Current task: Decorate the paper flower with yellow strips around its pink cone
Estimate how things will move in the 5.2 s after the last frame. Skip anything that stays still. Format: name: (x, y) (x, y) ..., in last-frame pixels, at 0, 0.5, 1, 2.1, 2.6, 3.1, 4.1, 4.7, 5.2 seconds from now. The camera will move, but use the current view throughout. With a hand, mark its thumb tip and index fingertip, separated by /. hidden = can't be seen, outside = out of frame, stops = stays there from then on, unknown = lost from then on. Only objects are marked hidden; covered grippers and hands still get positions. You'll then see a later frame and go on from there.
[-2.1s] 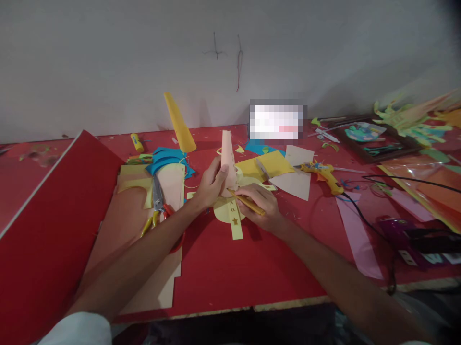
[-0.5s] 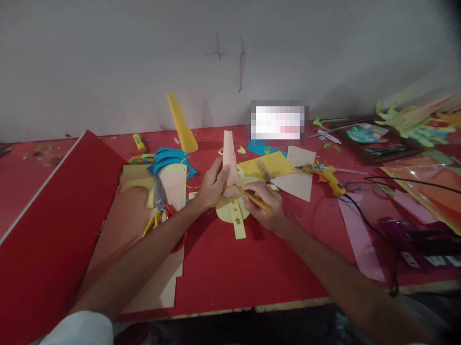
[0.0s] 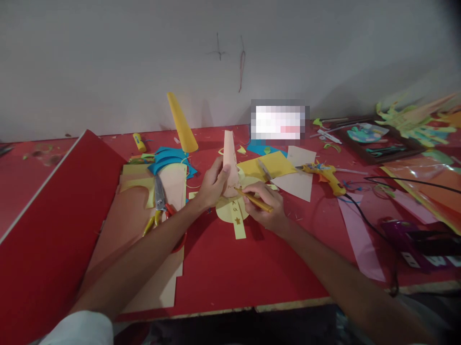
yellow pen: (256, 201) (255, 203) (253, 203) (248, 202) (251, 204) (256, 203) (259, 202) (284, 188) (270, 195)
left hand: (229, 165)/(233, 167) (229, 166)/(234, 167) (229, 165)/(233, 168) (229, 167)/(234, 165) (229, 166)/(234, 165) (229, 166)/(234, 165) (230, 166)/(233, 167) (248, 169)/(239, 155) (234, 168)/(235, 167)
right hand: (246, 197)/(243, 194) (245, 198)/(241, 196) (243, 200)/(240, 197) (239, 200)/(235, 197) (242, 201)/(238, 199) (246, 198)/(242, 197) (248, 197)/(245, 196) (271, 179)/(269, 175) (259, 189)/(256, 186)

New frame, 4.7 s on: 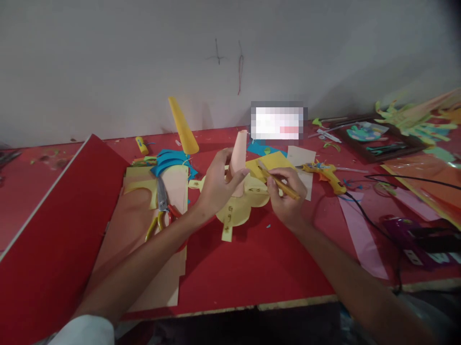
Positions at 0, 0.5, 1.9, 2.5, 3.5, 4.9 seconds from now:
yellow pen: (284, 187) (270, 195) (266, 197) (265, 198) (269, 195) (271, 191)
left hand: (248, 169)/(239, 156) (235, 168)/(236, 168) (232, 165)/(234, 165) stops
right hand: (271, 179)/(269, 175) (259, 189)/(257, 185) (253, 192)/(252, 190) (253, 193)/(250, 189) (257, 190)/(254, 182) (261, 187)/(256, 176)

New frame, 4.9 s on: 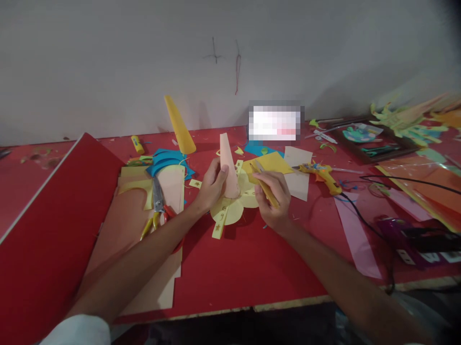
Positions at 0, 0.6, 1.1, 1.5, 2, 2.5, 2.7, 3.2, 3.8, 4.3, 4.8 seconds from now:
yellow pen: (267, 192) (266, 191) (264, 197) (256, 196) (250, 200) (249, 200) (253, 201) (250, 200) (258, 199) (259, 195) (264, 195)
right hand: (257, 187)/(253, 177) (251, 189)/(248, 192) (250, 192)/(244, 191) (247, 194)/(244, 189) (243, 199)/(237, 192) (242, 199)/(236, 191) (244, 198)/(239, 191) (243, 198)/(237, 191) (247, 196)/(243, 187) (251, 190)/(243, 178) (254, 188)/(249, 177)

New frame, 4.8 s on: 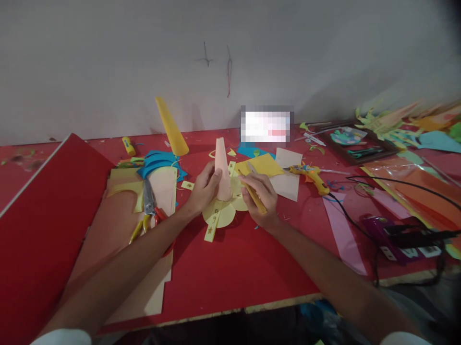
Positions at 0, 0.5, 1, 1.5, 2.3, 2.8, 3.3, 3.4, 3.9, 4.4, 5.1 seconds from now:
yellow pen: (254, 196) (260, 200) (257, 195) (260, 200) (248, 224) (248, 222) (253, 216) (254, 215) (255, 211) (254, 209) (254, 202)
right hand: (244, 190)/(239, 179) (244, 193)/(239, 190) (247, 190)/(240, 183) (247, 191)/(240, 184) (238, 216)/(226, 207) (238, 215)/(227, 206) (239, 208)/(231, 199) (242, 207)/(230, 196) (246, 203)/(235, 191) (246, 202)/(238, 188) (242, 197)/(240, 193)

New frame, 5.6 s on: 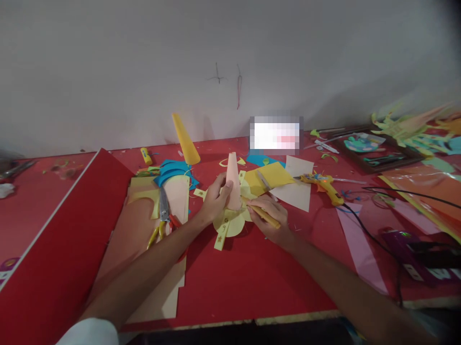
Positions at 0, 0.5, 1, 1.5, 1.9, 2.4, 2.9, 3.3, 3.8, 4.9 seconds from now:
right hand: (250, 209)/(247, 205) (252, 207)/(249, 202) (256, 203)/(252, 197) (252, 205)/(248, 198) (250, 205)/(246, 196) (248, 206)/(244, 197) (249, 206)/(245, 199) (249, 206)/(245, 199) (248, 206)/(244, 201) (246, 209)/(241, 206)

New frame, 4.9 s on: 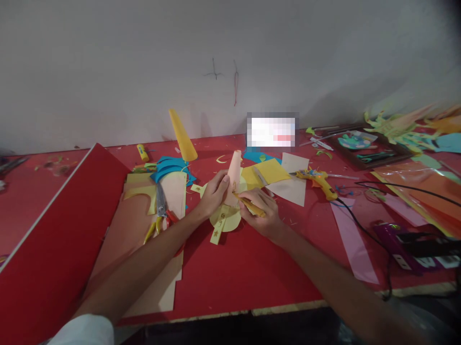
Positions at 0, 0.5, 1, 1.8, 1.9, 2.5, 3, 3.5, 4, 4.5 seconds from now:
yellow pen: (251, 206) (251, 206) (284, 187) (280, 191) (273, 193) (274, 195) (262, 199) (254, 202) (252, 205) (249, 208)
right hand: (242, 204)/(237, 200) (243, 203)/(239, 202) (271, 181)/(268, 178) (266, 186)/(264, 180) (261, 190)/(258, 183) (263, 190)/(259, 181) (253, 196)/(250, 189) (248, 201)/(243, 193) (246, 204)/(241, 199) (243, 207)/(238, 204)

